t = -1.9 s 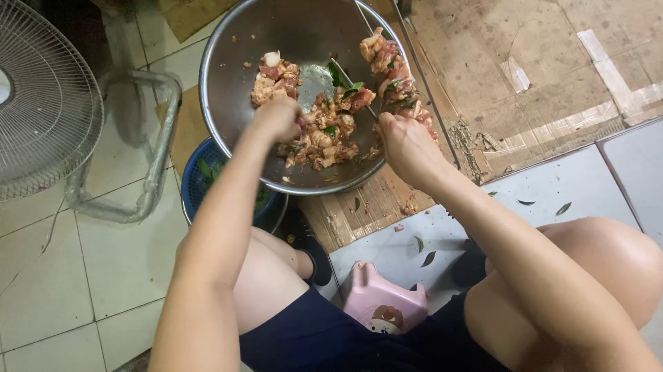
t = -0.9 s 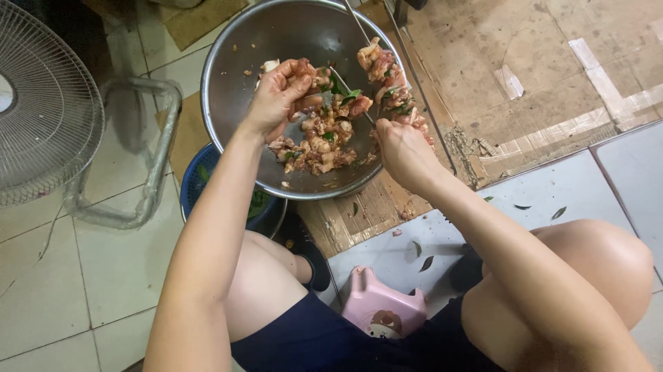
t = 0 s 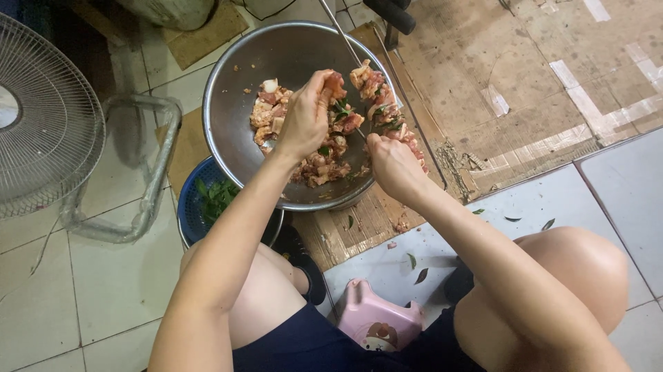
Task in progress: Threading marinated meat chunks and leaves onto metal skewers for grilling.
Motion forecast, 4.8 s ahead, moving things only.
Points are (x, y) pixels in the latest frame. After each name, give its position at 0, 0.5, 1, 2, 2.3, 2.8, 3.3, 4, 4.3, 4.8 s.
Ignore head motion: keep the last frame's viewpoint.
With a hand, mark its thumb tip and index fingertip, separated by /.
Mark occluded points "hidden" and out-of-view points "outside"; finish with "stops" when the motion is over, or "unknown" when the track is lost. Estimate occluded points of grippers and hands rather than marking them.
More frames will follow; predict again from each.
pink marinated meat chunk: (334, 85) (327, 88) (331, 95) (335, 105) (337, 109) (354, 135) (357, 127) (354, 124) stops
dark green leaf: (330, 103) (330, 103) (330, 103) (330, 103) (330, 103) (330, 103) (327, 94) (320, 76) (327, 96) (351, 118)
left hand: (333, 86)/(340, 77) (318, 95)/(322, 73) (319, 111)/(326, 83) (314, 92)/(333, 98) (315, 97)/(334, 101) (323, 113)/(351, 113) (332, 109)/(340, 102) (314, 83)/(321, 75) (314, 95)/(324, 81) (339, 151)/(335, 141)
right hand: (377, 154)/(377, 150) (373, 153)/(370, 148) (372, 154)/(369, 150) (369, 164)/(365, 157) (362, 157)/(367, 159) (363, 153)/(363, 159) (372, 156)/(379, 162) (368, 151)/(377, 155) stops

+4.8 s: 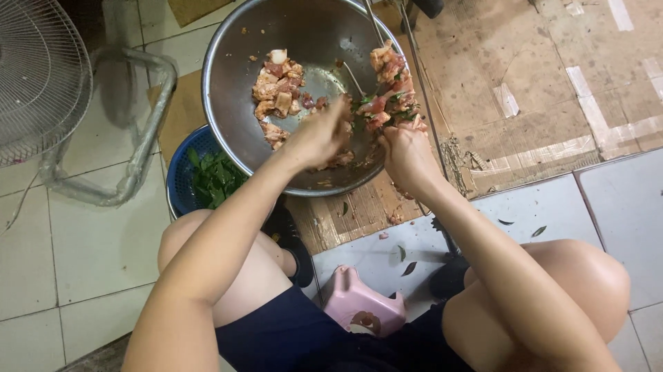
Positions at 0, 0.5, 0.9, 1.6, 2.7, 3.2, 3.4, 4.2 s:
small marinated meat chunk: hidden (336, 106) (337, 61) (352, 66) (360, 102) (364, 101) (366, 99) (368, 95)
left hand: (349, 134)/(346, 123) (333, 102)/(341, 102) (327, 72)/(341, 65) (341, 66)/(358, 56) (332, 68)/(338, 71) (332, 133)/(342, 123) (341, 122)/(346, 118) (340, 125)/(348, 114)

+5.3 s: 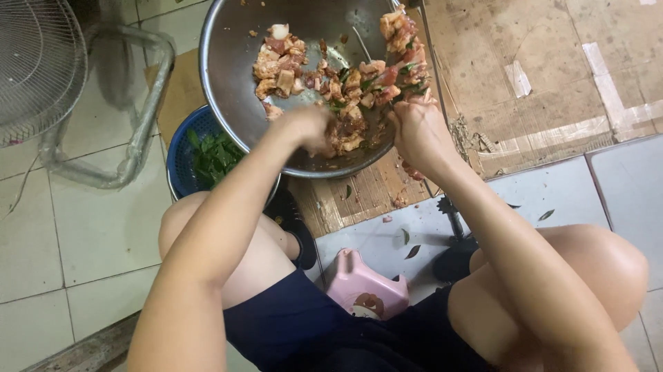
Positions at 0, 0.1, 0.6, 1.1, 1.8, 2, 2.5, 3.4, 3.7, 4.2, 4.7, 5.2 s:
large fatty meat chunk: hidden hidden hidden (298, 58) (285, 44) (287, 25) (348, 25) (373, 73) (372, 73) stops
left hand: (329, 154)/(329, 126) (326, 152)/(329, 150) (340, 115)/(334, 114) (317, 87)/(318, 75) (270, 34)/(272, 32) (271, 9)/(276, 6) (341, 23)/(353, 9) (293, 60)/(293, 60) (294, 73)/(296, 76) (296, 70)/(303, 69) (314, 57)/(320, 54) (292, 110)/(293, 100)

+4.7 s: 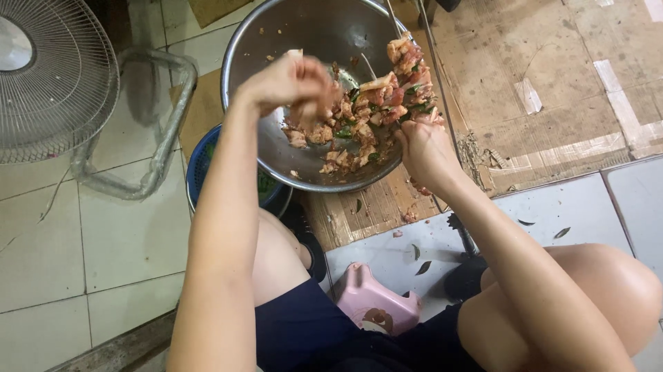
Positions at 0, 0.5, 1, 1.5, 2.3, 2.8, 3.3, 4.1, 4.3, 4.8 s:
reddish marinated meat chunk: hidden hidden (301, 61) (324, 45) (378, 70) (375, 71) (378, 71) hidden hidden hidden
pale marinated meat chunk: hidden hidden hidden hidden hidden (342, 106) (353, 98) (382, 71) (378, 57) (379, 52)
left hand: (325, 74)/(331, 71) (304, 123)/(306, 114) (300, 84)/(306, 73) (322, 43)/(328, 38) (359, 79)/(383, 68) (344, 108)/(359, 103) (357, 94)/(360, 105) (359, 76)/(384, 62) (361, 75)/(382, 35) (372, 48)/(393, 48)
right hand: (399, 132)/(409, 140) (399, 134)/(406, 142) (400, 130)/(409, 139) (399, 132)/(405, 139) (400, 125)/(405, 140) (400, 126)/(408, 135) (400, 126)/(408, 132) (400, 127)/(407, 135) (430, 126)/(429, 129) (420, 185)/(438, 175)

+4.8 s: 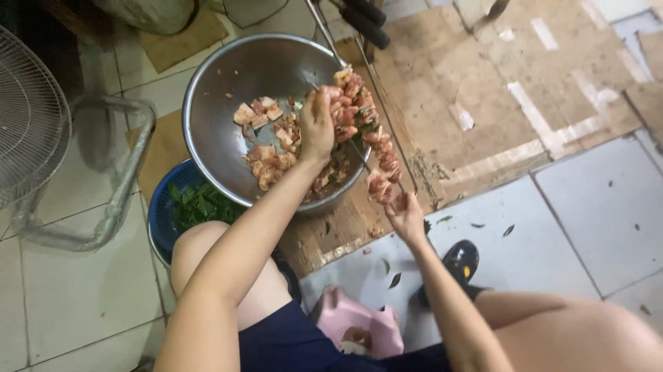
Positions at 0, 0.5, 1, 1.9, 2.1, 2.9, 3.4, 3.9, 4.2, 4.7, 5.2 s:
multi-pronged metal skewer: (369, 126) (355, 76) (348, 71) (369, 136) (377, 141) (376, 142) (376, 144) (375, 143) (376, 146) (386, 146) (354, 144)
pale marinated meat chunk: (331, 95) (296, 56) (301, 95) (367, 167) (377, 179) (369, 176) (366, 177) (367, 180) (368, 183) (377, 182) (346, 176)
flat marinated meat chunk: hidden hidden hidden hidden hidden (291, 152) (284, 117) (267, 132) (276, 137) (276, 137) hidden
left hand: (325, 92)/(343, 91) (271, 49)/(303, 56) (272, 120)/(293, 91) (284, 171)/(280, 152) (275, 165)/(278, 143) (288, 169)/(286, 166) (278, 100)/(290, 100) (283, 161)/(293, 150) (291, 191)/(285, 189) (309, 156)/(311, 161) (297, 119)/(308, 108)
right hand: (384, 208)/(398, 198) (375, 192)/(406, 189) (366, 188)/(399, 185) (398, 216)/(412, 216) (397, 217)/(408, 215) (392, 217)/(408, 215) (391, 221)/(404, 209) (393, 225)/(403, 208) (395, 226)/(404, 209) (396, 227)/(408, 207) (365, 174)/(372, 155)

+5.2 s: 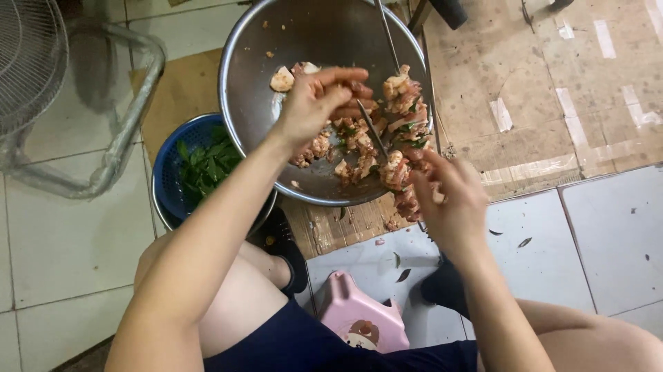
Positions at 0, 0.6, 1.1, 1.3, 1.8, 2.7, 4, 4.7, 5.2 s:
multi-pronged metal skewer: (412, 132) (417, 123) (413, 133) (421, 129) (414, 134) (425, 132) (444, 118) (444, 118) (450, 117)
small dark green leaf: (352, 91) (375, 109) (395, 125) (391, 122) (389, 122) hidden hidden hidden hidden
fresh green leaf: hidden hidden hidden hidden (213, 177) (363, 96) (427, 119) stops
left hand: (347, 88)/(363, 76) (370, 108)/(379, 88) (172, 52)/(169, 59) (209, 158)/(214, 159) (223, 191)/(215, 179) (361, 99)/(367, 77) (365, 137)/(368, 141) (335, 99)/(355, 88) (359, 121)/(364, 117)
right hand: (419, 172)/(430, 149) (387, 148)/(390, 139) (392, 152)/(394, 149) (405, 158)/(408, 152) (401, 153)/(407, 145) (392, 158)/(397, 158) (426, 141)/(425, 133) (430, 145)/(430, 138) (430, 144)/(431, 139)

